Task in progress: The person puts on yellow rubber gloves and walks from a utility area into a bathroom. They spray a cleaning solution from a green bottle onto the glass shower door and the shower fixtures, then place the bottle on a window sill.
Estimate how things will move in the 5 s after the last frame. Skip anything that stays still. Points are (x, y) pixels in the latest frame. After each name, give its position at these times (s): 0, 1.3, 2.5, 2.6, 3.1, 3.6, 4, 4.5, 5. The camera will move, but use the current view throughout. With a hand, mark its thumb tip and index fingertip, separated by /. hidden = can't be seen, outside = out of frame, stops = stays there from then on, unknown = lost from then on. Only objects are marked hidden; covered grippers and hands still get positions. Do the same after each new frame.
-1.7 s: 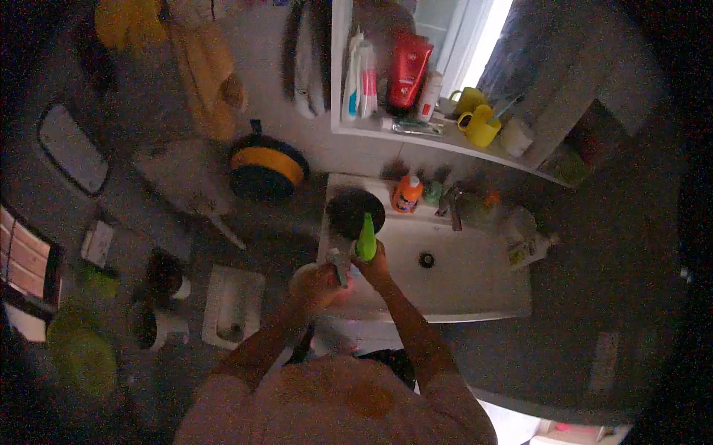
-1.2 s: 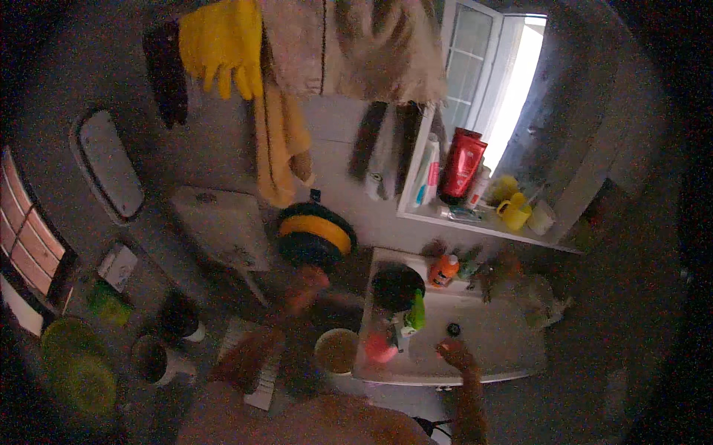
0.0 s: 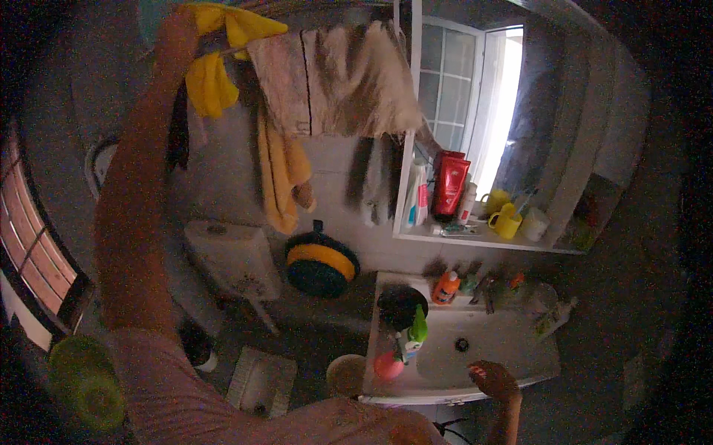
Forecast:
yellow rubber glove: (232, 24) (476, 324) (491, 395) (483, 391) (483, 382) (477, 395) (462, 390) (466, 390) (504, 367)
left hand: (186, 15)/(188, 14) (456, 311)/(466, 310) (492, 376)/(490, 367) (487, 380)/(484, 370) (477, 372)/(473, 370) (479, 393)/(477, 387) (468, 411)/(469, 404) (475, 405)/(479, 396) (472, 411)/(477, 404)
right hand: (473, 373)/(473, 368) (471, 363)/(479, 345) (492, 377)/(503, 354) (487, 379)/(499, 355) (501, 379)/(505, 368) (468, 395)/(465, 394) (450, 405)/(454, 394) (456, 403)/(456, 394) (505, 365)/(508, 354)

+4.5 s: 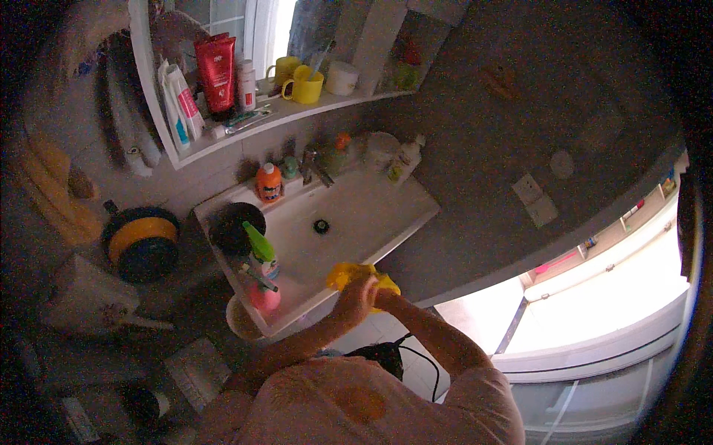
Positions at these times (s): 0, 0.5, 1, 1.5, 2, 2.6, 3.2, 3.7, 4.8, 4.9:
yellow rubber glove: (356, 277) (380, 239) (384, 220) (398, 217) (439, 212) (435, 211) (436, 210) (439, 219) (325, 264) (305, 268)
left hand: (377, 290)/(374, 280) (378, 298)/(378, 289) (394, 273)/(391, 259) (410, 293)/(416, 282) (393, 281)/(398, 264) (420, 271)/(427, 256) (419, 290)/(426, 282) (393, 276)/(399, 269) (287, 329)/(278, 315) (269, 318)/(255, 305)
right hand: (356, 292)/(349, 283) (380, 238)/(376, 224) (394, 221)/(390, 207) (399, 200)/(406, 180) (474, 174)/(471, 152) (452, 164)/(446, 146) (451, 171)/(448, 156) (489, 193)/(477, 163) (278, 265)/(275, 234) (252, 267)/(252, 240)

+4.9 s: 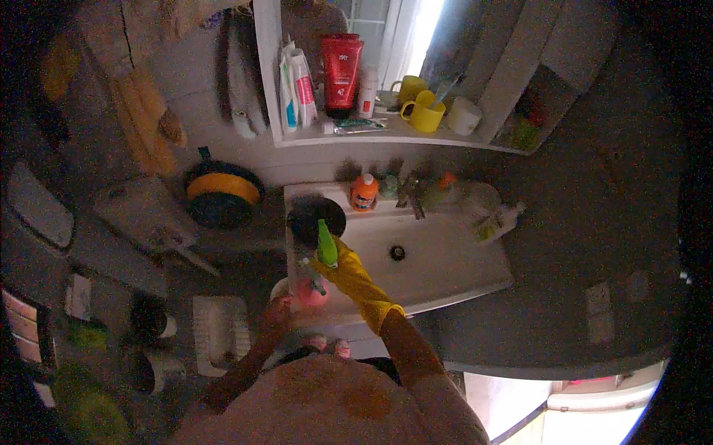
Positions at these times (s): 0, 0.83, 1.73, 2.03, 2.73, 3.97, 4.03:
cleaner spray bottle with green trigger: (326, 254) (474, 381) outside (581, 425) (610, 334) (560, 171) (553, 164)
pink spray bottle with grey trigger: (312, 289) (332, 297) (515, 426) (539, 418) (577, 353) (546, 176) (541, 167)
yellow rubber glove: (359, 284) (462, 426) outside (580, 444) (620, 348) (575, 169) (568, 163)
left hand: (305, 311)/(298, 294) (342, 302)/(342, 291) (516, 427)/(522, 423) (541, 422)/(544, 420) (582, 351)/(581, 348) (551, 173)/(548, 173) (547, 165)/(544, 165)
right hand: (311, 261)/(323, 237) (496, 367)/(505, 361) outside (592, 421)/(592, 421) (617, 330)/(620, 321) (567, 166)/(561, 158) (559, 160)/(553, 150)

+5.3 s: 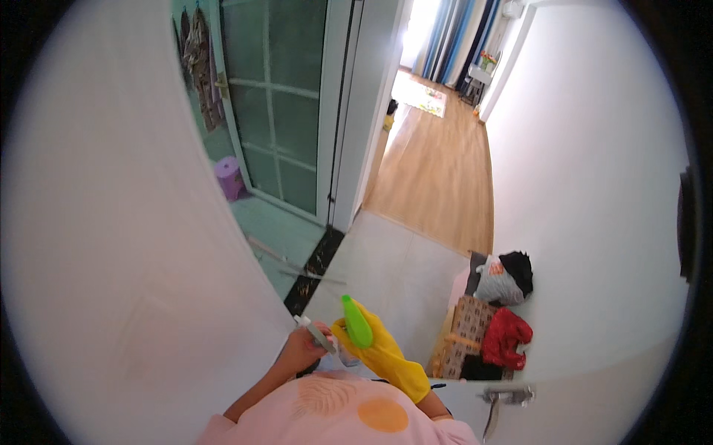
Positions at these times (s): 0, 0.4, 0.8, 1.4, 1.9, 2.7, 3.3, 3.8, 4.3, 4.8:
cleaner spray bottle with green trigger: (352, 335) (380, 201) (369, 138) (303, 121) (215, 119) (149, 100) (149, 93) (147, 90) (132, 91) (117, 101)
pink spray bottle with grey trigger: (322, 337) (327, 249) (317, 194) (277, 168) (206, 156) (162, 138) (134, 131) (127, 127) (126, 113) (114, 117)
yellow rubber glove: (384, 356) (408, 220) (395, 141) (323, 123) (233, 112) (162, 92) (158, 89) (154, 86) (139, 86) (124, 94)
left hand: (331, 346)/(329, 337) (331, 256)/(330, 242) (318, 199)/(312, 194) (274, 167)/(269, 166) (212, 151)/(206, 152) (164, 135)/(163, 135) (136, 129)/(134, 129) (128, 126)/(127, 127) (130, 110)/(128, 111) (116, 115)/(115, 116)
right hand: (337, 336)/(342, 306) (371, 194)/(377, 184) (364, 135)/(360, 126) (291, 124)/(287, 120) (207, 121)/(203, 116) (146, 104)/(140, 100) (147, 88)/(147, 87) (144, 89)/(144, 89) (130, 91)/(129, 90) (112, 102)/(111, 104)

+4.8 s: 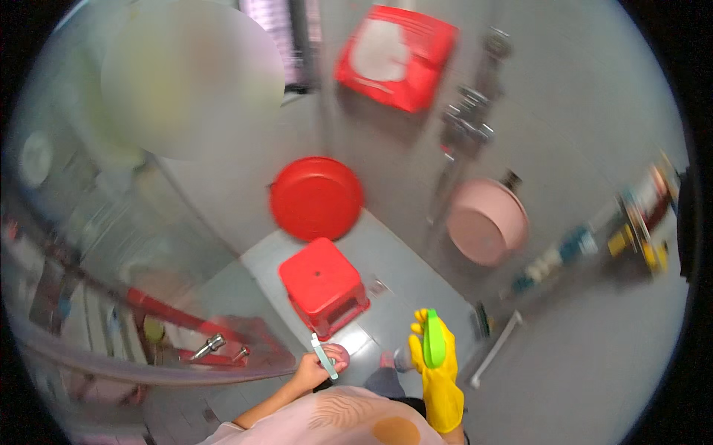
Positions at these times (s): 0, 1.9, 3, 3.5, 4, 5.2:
cleaner spray bottle with green trigger: (421, 349) (114, 56) hidden hidden hidden outside
pink spray bottle with grey trigger: (333, 357) (407, 400) (423, 400) (411, 399) (409, 395) hidden
yellow rubber glove: (441, 384) (200, 4) hidden hidden outside outside
left hand: (344, 364)/(340, 359) (392, 420)/(393, 422) (424, 416)/(419, 417) (415, 414)/(409, 414) (411, 411)/(406, 409) (400, 392)/(396, 394)

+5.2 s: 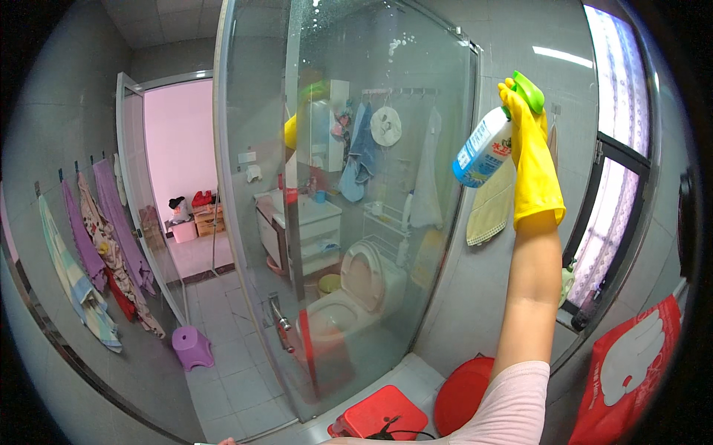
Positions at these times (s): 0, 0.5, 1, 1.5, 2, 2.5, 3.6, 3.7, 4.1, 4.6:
cleaner spray bottle with green trigger: (492, 139) (477, 190) (411, 308) (441, 314) (408, 362) (386, 379) (416, 378) (421, 377) (407, 388) (416, 374)
yellow rubber glove: (534, 161) (521, 213) (442, 334) (459, 342) (436, 386) (413, 400) (430, 396) (437, 394) (434, 404) (437, 400)
left hand: (232, 442)/(232, 440) (242, 443)/(241, 441) (245, 443)/(248, 442) (247, 444)/(248, 443) (252, 440)/(251, 442) (256, 444)/(254, 444) (262, 441)/(260, 442) (261, 442)/(260, 443) (267, 440)/(265, 441) (270, 444)/outside
right hand: (511, 93)/(513, 82) (497, 145)/(497, 128) (410, 290)/(414, 268) (452, 292)/(462, 277) (401, 354)/(406, 337) (384, 361)/(388, 347) (415, 363)/(417, 357) (422, 361)/(423, 355) (399, 390)/(399, 387) (407, 377)/(407, 364)

